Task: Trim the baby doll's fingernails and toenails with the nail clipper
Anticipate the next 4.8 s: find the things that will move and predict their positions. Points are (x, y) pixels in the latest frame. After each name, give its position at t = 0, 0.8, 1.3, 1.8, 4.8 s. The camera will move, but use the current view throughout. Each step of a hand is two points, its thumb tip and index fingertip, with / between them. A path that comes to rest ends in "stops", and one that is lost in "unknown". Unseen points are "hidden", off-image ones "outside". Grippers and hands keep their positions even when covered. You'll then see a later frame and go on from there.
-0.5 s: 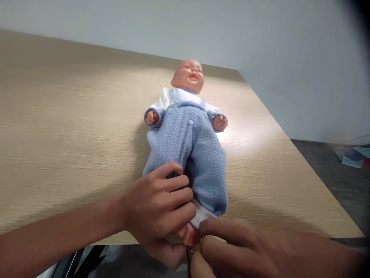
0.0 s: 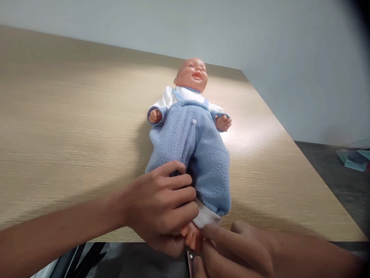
metal nail clipper: (189, 263) (185, 263) (185, 262) (184, 262) (170, 248)
left hand: (192, 229)/(180, 212) (193, 227)/(179, 213) (193, 229)/(179, 213) (193, 233)/(179, 214) (186, 231)/(184, 204)

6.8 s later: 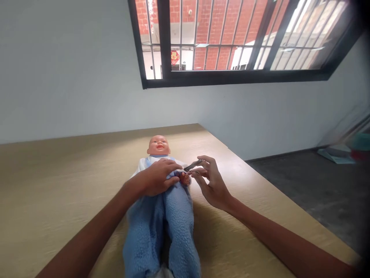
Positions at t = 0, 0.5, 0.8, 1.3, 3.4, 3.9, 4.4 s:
metal nail clipper: (193, 166) (151, 171) (129, 171) (136, 173) hidden hidden (137, 173)
left hand: (179, 176)/(183, 172) (135, 195)/(141, 176) (135, 189)/(140, 175) (131, 187)/(134, 175) (135, 184)/(136, 173) (136, 183)/(137, 173) (137, 189)/(136, 174)
right hand: (194, 172)/(198, 158) (155, 177)/(152, 161) (134, 177)/(130, 163) (141, 181)/(136, 170) unknown

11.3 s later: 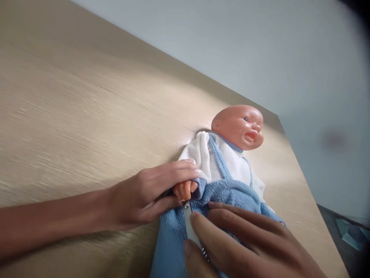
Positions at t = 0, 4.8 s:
left hand: (181, 199)/(202, 175) (175, 191)/(202, 174)

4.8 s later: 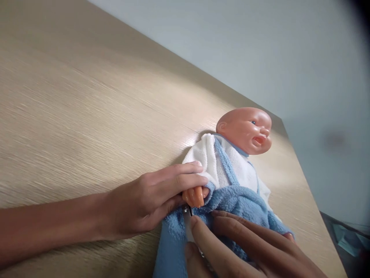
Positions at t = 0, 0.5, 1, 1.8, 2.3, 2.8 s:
left hand: (178, 198)/(208, 181) (170, 197)/(185, 183) (272, 237)/(274, 232) (304, 254)/(280, 250) (302, 254)/(278, 246) (299, 253)/(279, 247)

